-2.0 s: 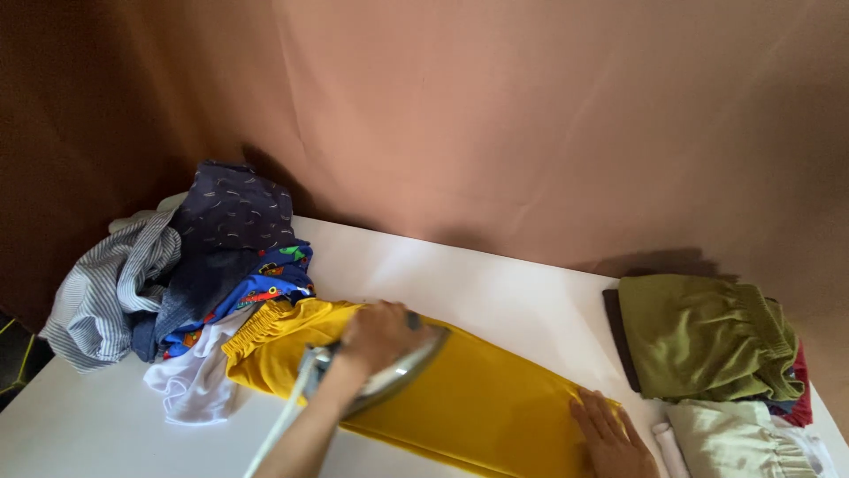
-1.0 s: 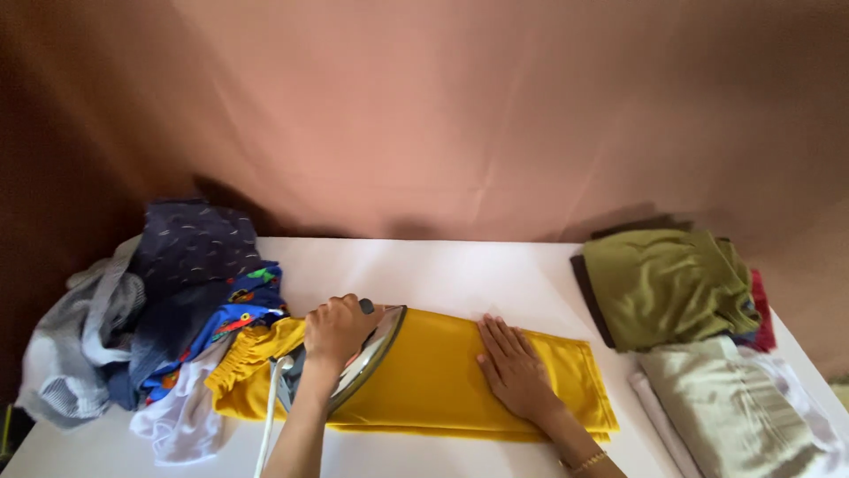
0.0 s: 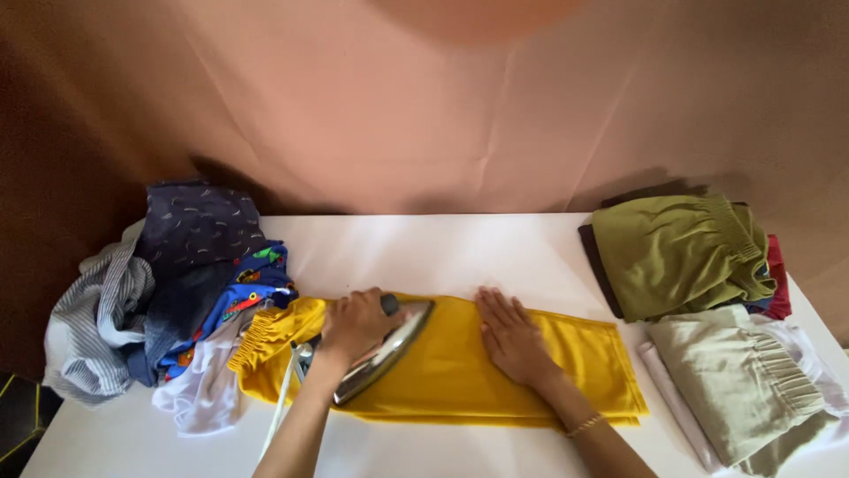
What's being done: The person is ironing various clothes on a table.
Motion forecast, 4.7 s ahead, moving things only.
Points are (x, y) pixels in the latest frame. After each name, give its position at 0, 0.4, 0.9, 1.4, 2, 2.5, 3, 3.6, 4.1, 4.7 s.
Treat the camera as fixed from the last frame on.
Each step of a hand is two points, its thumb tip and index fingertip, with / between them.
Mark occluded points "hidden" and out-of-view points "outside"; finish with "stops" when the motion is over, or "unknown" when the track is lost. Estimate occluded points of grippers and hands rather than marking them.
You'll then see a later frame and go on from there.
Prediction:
clothes iron: (369, 348) (340, 343) (400, 351) (322, 346) (395, 355) (302, 358) (408, 371) (340, 342) (364, 372) (382, 337)
left hand: (405, 313)/(375, 304) (379, 304)/(346, 305) (439, 320)/(409, 311) (351, 306)/(319, 307) (432, 323)/(403, 318) (334, 320)/(304, 318) (449, 343)/(421, 337) (375, 301)/(336, 309) (403, 348)/(377, 339) (411, 302)/(380, 299)
right hand: (484, 327)/(479, 295) (496, 336)/(494, 301) (508, 336)/(505, 301) stops

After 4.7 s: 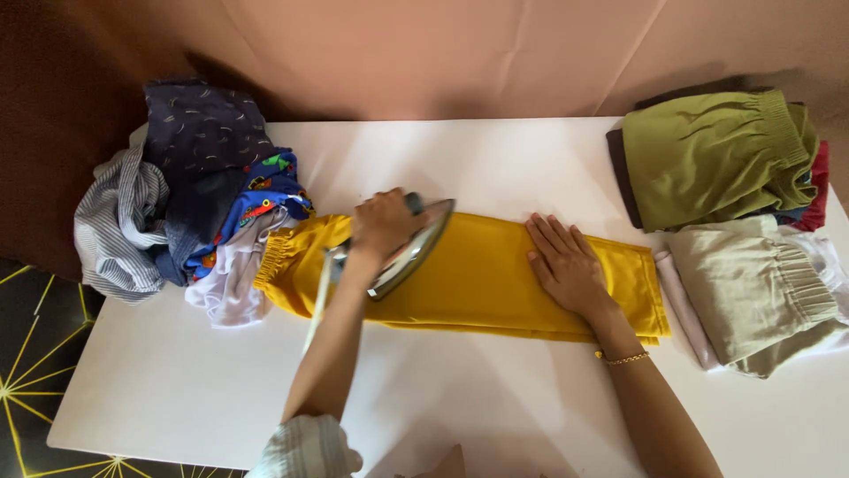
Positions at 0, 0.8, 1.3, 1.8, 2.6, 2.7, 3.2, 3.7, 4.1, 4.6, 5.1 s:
clothes iron: (401, 247) (427, 283) (327, 265) (399, 287) (335, 284) (323, 280) (273, 268) (249, 260) (254, 263) (417, 252) (445, 275)
mustard yellow pants: (460, 275) (460, 275) (460, 275) (460, 275) (460, 275) (458, 280) (507, 299) (542, 270) (420, 270) stops
left hand: (432, 212)/(399, 207) (459, 269)/(435, 252) (359, 233)/(331, 234) (435, 268)/(410, 250) (353, 258)/(323, 253) (336, 261)/(309, 257) (254, 251)/(239, 261) (205, 259)/(200, 281) (212, 261)/(207, 280) (444, 230)/(418, 219) (483, 254)/(457, 240)
right hand: (533, 254)/(532, 220) (534, 256)/(533, 222) (534, 257)/(531, 226) (534, 258)/(533, 226) (566, 268)/(576, 235) (600, 280)/(629, 247) (699, 277)/(704, 261) (734, 236)/(721, 212) (526, 247)/(525, 211) (553, 287)/(570, 274) (554, 262)/(551, 245)

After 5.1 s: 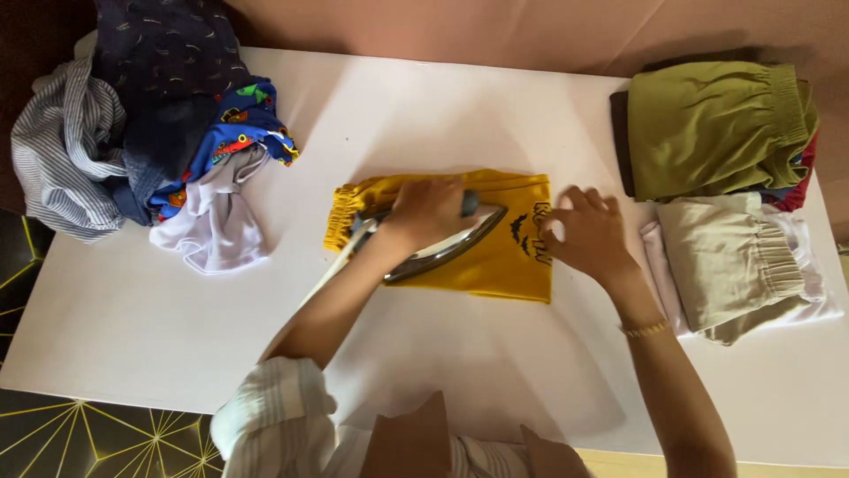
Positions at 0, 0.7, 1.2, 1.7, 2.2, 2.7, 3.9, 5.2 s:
clothes iron: (435, 239) (402, 243) (414, 248) (424, 234) (426, 227) (438, 222) (433, 245) (434, 194)
left hand: (476, 220)/(450, 203) (439, 232)/(417, 208) (458, 234)/(432, 217) (465, 233)/(440, 211) (471, 223)/(448, 202) (489, 210)/(459, 189) (474, 243)/(448, 219) (475, 169)/(445, 152)
right hand: (545, 233)/(544, 216) (500, 193)/(494, 171) (507, 185)/(508, 164) (513, 186)/(505, 170) (514, 183)/(506, 169) (516, 184)/(507, 168) (520, 178)/(516, 163) (513, 186)/(518, 154)

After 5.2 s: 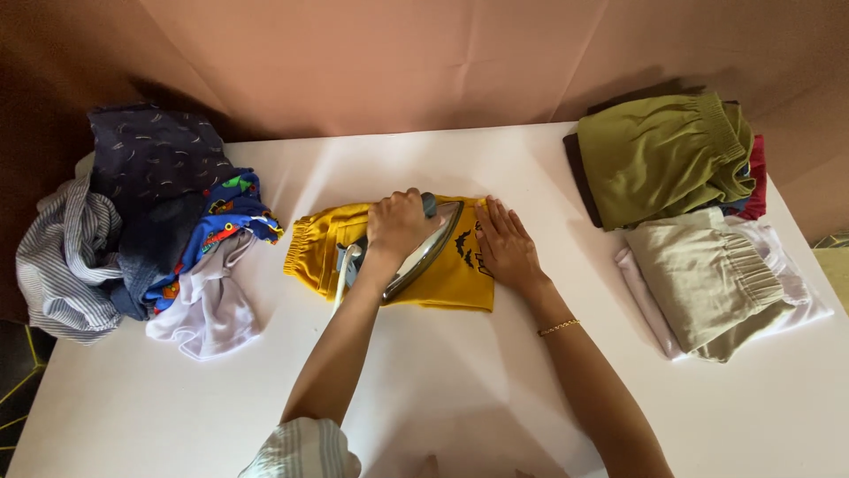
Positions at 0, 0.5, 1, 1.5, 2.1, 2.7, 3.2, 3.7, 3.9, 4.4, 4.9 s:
clothes iron: (409, 250) (390, 282) (368, 277) (340, 234) (367, 237) (365, 269) (344, 215) (360, 237) (371, 230) (379, 196) (358, 214)
left hand: (442, 221)/(413, 210) (426, 256)/(394, 247) (403, 255)/(372, 244) (365, 200)/(335, 199) (398, 204)/(369, 199) (391, 237)/(363, 227) (363, 177)/(333, 174) (388, 205)/(362, 199) (403, 201)/(378, 190) (406, 165)/(378, 154) (384, 177)/(357, 175)
right hand: (480, 231)/(480, 201) (480, 230)/(478, 200) (478, 232)/(478, 200) (475, 234)/(466, 204) (459, 248)/(464, 208) (460, 247)/(466, 206) (457, 249)/(468, 205) (435, 266)/(431, 228) (432, 272)/(427, 232) (433, 277)/(432, 233) (434, 282)/(432, 238)

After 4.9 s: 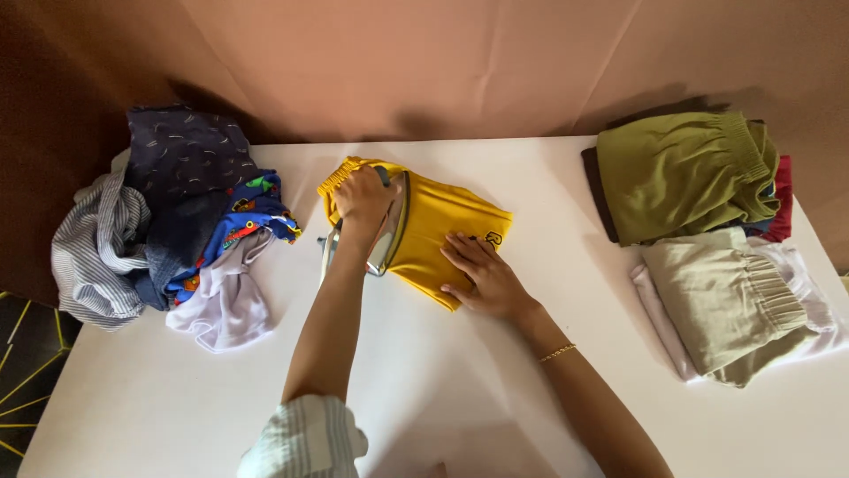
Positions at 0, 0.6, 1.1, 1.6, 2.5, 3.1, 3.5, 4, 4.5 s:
clothes iron: (373, 220) (380, 198) (368, 227) (374, 196) (375, 209) (378, 217) (369, 225) (376, 189) (391, 251)
left hand: (399, 185)/(373, 183) (404, 169)/(379, 161) (391, 197)/(367, 190) (393, 164)/(367, 153) (399, 175)/(373, 168) (402, 187)/(376, 178) (393, 187)/(365, 185) (396, 155)/(371, 146) (424, 221)/(398, 208)
right hand: (443, 289)/(444, 246) (444, 294)/(446, 249) (443, 292)/(444, 248) (444, 292)/(445, 247) (442, 294)/(442, 248) (442, 295)/(442, 248) (442, 296)/(441, 249) (446, 294)/(447, 248) (439, 298)/(464, 236)

